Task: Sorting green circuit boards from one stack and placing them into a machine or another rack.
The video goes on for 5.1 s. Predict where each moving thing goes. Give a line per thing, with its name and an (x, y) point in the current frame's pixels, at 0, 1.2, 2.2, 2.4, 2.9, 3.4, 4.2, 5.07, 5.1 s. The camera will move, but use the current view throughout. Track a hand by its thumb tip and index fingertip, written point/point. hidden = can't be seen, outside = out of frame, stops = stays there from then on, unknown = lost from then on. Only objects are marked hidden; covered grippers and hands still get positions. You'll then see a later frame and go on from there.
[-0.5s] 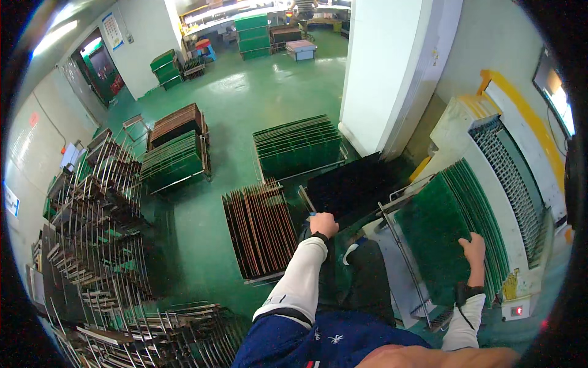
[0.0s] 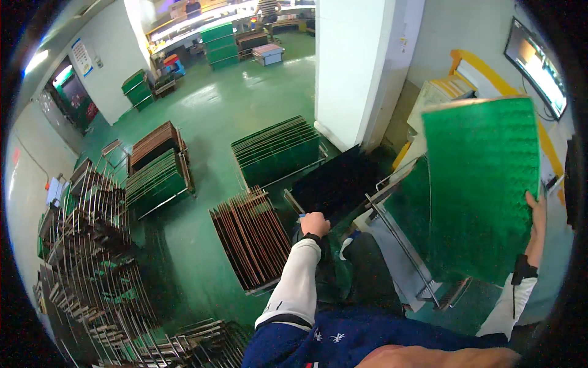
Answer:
large green circuit board: (481, 189) (510, 167) (508, 161) (504, 150) stops
right hand: (526, 194)/(526, 186) (499, 189)/(497, 189) (496, 179)/(491, 180) (498, 178)/(490, 179) (479, 194)/(474, 197) (453, 230)/(462, 211) (458, 218)/(464, 218) (453, 225)/(462, 217) (453, 225)/(462, 217)

